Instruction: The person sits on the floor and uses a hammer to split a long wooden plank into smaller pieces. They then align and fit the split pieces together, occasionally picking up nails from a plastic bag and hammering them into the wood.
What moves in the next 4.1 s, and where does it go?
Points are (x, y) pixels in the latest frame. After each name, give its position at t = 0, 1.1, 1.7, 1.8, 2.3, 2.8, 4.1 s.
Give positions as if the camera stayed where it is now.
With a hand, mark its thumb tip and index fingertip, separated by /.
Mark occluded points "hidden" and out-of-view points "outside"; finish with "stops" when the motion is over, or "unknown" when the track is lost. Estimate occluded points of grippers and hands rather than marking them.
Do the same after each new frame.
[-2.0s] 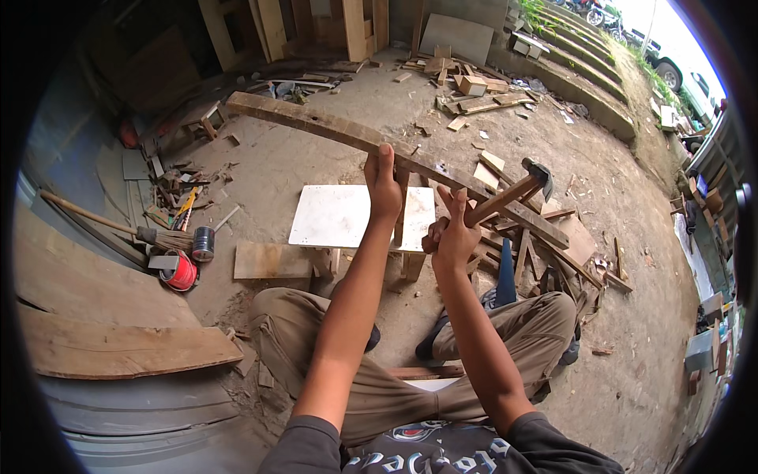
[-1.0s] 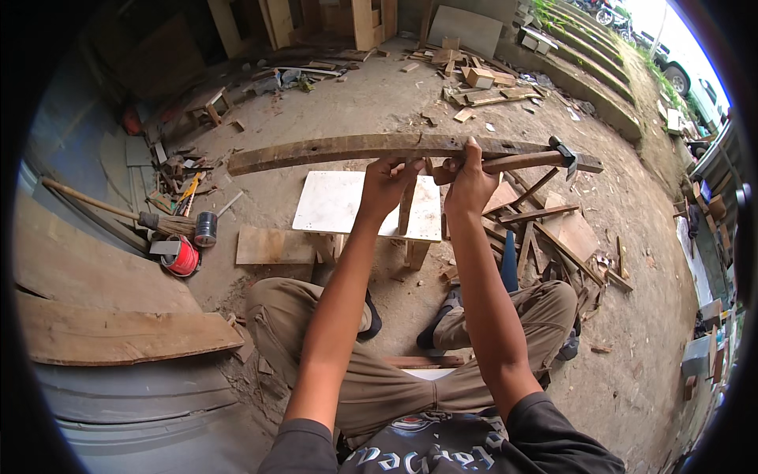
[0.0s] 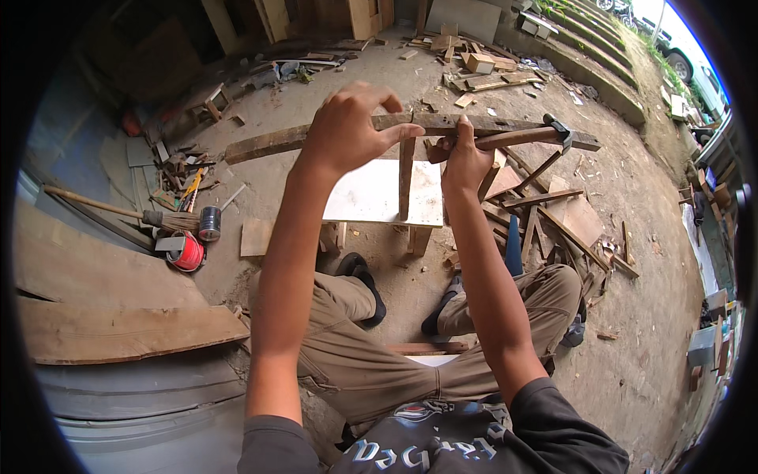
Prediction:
claw hammer with wooden handle: (512, 139) (506, 94) (471, 123) (484, 99) (480, 51) (487, 72) (480, 128)
long wooden plank with short crosspiece (T shape): (415, 123) (413, 122) (408, 124) (400, 120) (401, 124) (401, 120) (403, 92)
left hand: (417, 127)/(392, 106) (373, 131)/(377, 130) (374, 133)/(379, 130) (366, 131)/(370, 129) (372, 132)/(374, 132) (372, 132)/(373, 130) (354, 111)/(355, 103)
right hand: (463, 121)/(465, 125) (494, 142)/(493, 153) (491, 158)/(506, 172) (499, 132)/(512, 150) (495, 88)/(504, 108) (498, 111)/(511, 133) (484, 182)/(480, 185)

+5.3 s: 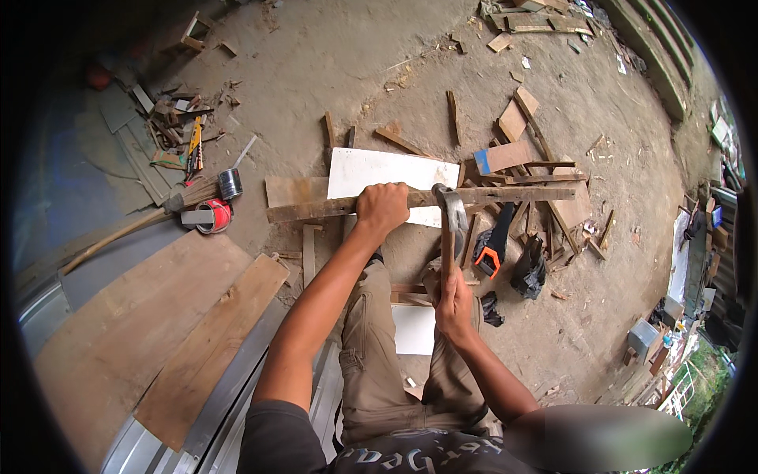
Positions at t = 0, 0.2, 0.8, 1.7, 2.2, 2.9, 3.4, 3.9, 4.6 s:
claw hammer with wooden handle: (449, 246) (433, 240) (449, 265) (432, 280) (442, 269) (416, 263) (423, 258) (425, 270) (423, 269)
long wooden plank with short crosspiece (T shape): (420, 198) (418, 196) (426, 211) (423, 220) (420, 215) (411, 216) stops
left hand: (395, 198)/(395, 197) (392, 201)/(391, 197) (401, 208)/(400, 206) (381, 218)/(380, 216) (384, 212)/(383, 213) (365, 218)/(365, 217) (379, 212)/(378, 213) (380, 218)/(379, 216) (379, 210)/(378, 213)
right hand: (449, 274)/(438, 279) (440, 272)/(433, 288) (437, 297)/(421, 314) (420, 300)/(418, 307) (430, 288)/(428, 296) (413, 284)/(413, 294) (422, 284)/(420, 300) (420, 295)/(419, 306) (421, 291)/(420, 302)

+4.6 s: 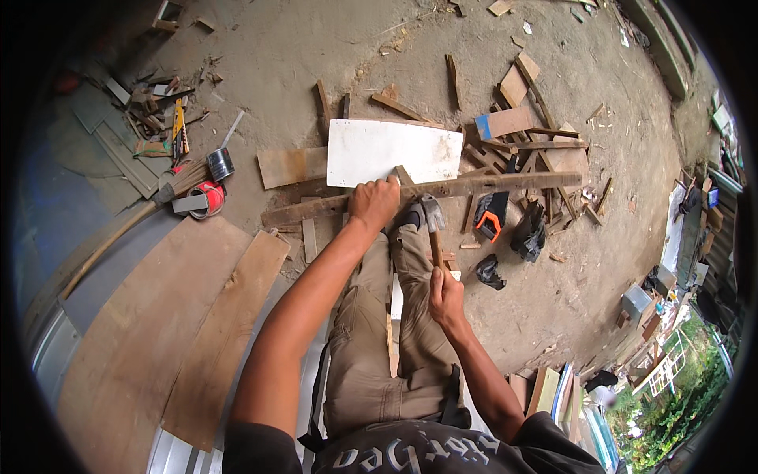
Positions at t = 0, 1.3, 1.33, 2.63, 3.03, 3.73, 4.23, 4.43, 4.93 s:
claw hammer with wooden handle: (436, 245) (455, 229) (462, 233) (440, 251) (480, 277) (445, 243) (456, 228) (511, 254) (675, 328)
long wooden plank with short crosspiece (T shape): (422, 190) (421, 176) (421, 177) (426, 187) (426, 185) (425, 179) (403, 145) (339, 102) (126, 202)
left hand: (388, 184)/(386, 187) (384, 179)/(384, 180) (384, 180)/(384, 180) (390, 187)/(389, 189) (391, 186)/(389, 188) (388, 187)/(387, 187) (367, 174)/(360, 167) (325, 184)/(318, 188) (309, 289)/(296, 313)
right hand: (435, 268)/(433, 278) (452, 261)/(445, 276) (456, 268)/(446, 280) (435, 272)/(432, 288) (459, 299)/(448, 296) (438, 271)/(436, 279) (443, 266)/(438, 288) (479, 275)/(472, 293) (650, 331)/(639, 290)

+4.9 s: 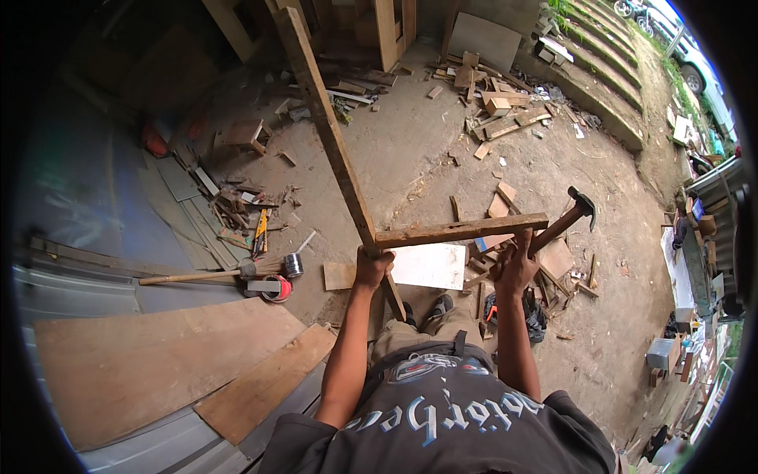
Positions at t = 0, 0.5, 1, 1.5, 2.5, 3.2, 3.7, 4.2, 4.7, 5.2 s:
claw hammer with wooden handle: (554, 230) (588, 222) (578, 217) (580, 215) (495, 292) (455, 277) (446, 271) stops
long wooden plank with short crosspiece (T shape): (353, 196) (370, 187) (371, 184) (321, 173) (352, 217) (348, 325) (332, 340) (324, 331) (319, 322) (320, 317)
long dark wooden plank: (393, 225) (393, 225) (393, 225) (393, 225) (393, 225) (393, 225) (393, 225) (393, 225) (379, 290) (363, 293)
left hand: (394, 250)/(387, 259) (408, 247)/(400, 260) (396, 242)/(388, 256) (365, 221)/(353, 231) (385, 254)/(377, 259) (382, 329)/(380, 333) (369, 330)/(367, 332) (347, 326)/(347, 329) (337, 318)/(337, 321) (336, 314)/(331, 315)
right hand: (528, 230)/(522, 228) (566, 212)/(555, 219) (561, 209)/(548, 218) (571, 219)/(547, 212) (492, 302)/(488, 316) (463, 286)/(467, 283) (427, 279)/(424, 267) (369, 258)/(368, 254) (382, 295)/(393, 289) (352, 286)/(353, 281)

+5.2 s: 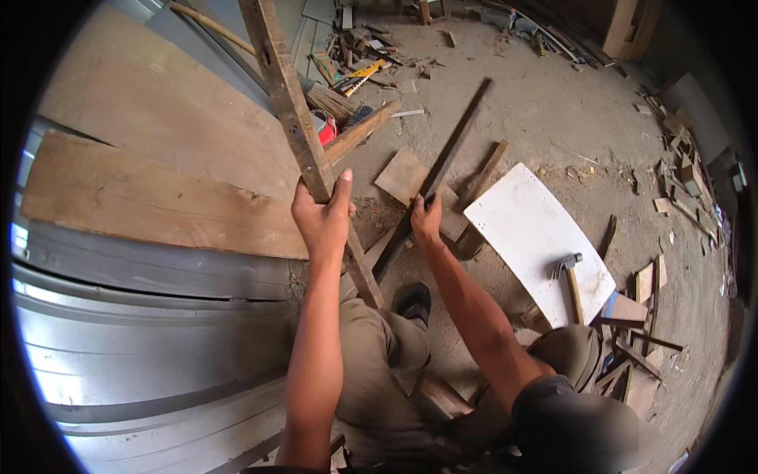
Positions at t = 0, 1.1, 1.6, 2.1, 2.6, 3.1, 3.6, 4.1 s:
long wooden plank with short crosspiece (T shape): (306, 148) (449, 138) (443, 168) (446, 197) (397, 203) (349, 203) (394, 206) (387, 216)
long dark wooden plank: (434, 180) (505, 178) (479, 223) (477, 243) (436, 271) (400, 266) (423, 272) (416, 261)
left hand: (342, 171)/(331, 170) (417, 246)/(440, 245) (421, 249)/(437, 243) (412, 244)/(426, 207) (387, 237)/(408, 238) (353, 248)/(373, 206) (419, 259)/(411, 228) (409, 267)/(406, 242)
right hand: (416, 198)/(424, 195) (464, 248)/(466, 225) (443, 258)/(452, 230) (444, 264)/(457, 236) (418, 282)/(435, 255) (404, 291)/(418, 259) (422, 297)/(424, 270) (418, 298)/(418, 275)

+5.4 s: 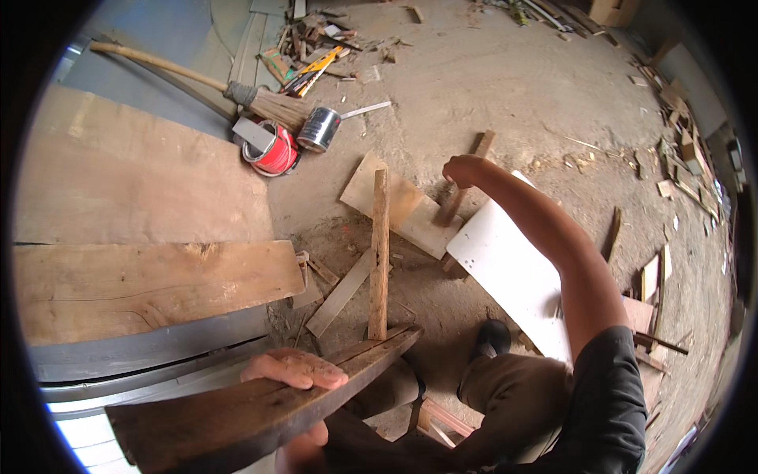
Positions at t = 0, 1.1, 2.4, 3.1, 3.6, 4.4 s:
long wooden plank with short crosspiece (T shape): (326, 361) (261, 375) (260, 425) (287, 436) stops
long dark wooden plank: (296, 409) (272, 396) (279, 438) (298, 458) stops
short wooden stick: (465, 180) (434, 150) (435, 358) (466, 322) (453, 321) (444, 321)
left hand: (326, 440)/(302, 383) (317, 402)/(288, 359) (271, 463)/(291, 407) (277, 465)/(305, 430) (279, 439)/(298, 430) (294, 445)/(312, 423)
right hand: (462, 189)/(451, 180) (434, 165)/(425, 148) (410, 392)/(423, 356) (412, 347)/(427, 331) (403, 352)/(418, 336) (399, 351)/(413, 333)

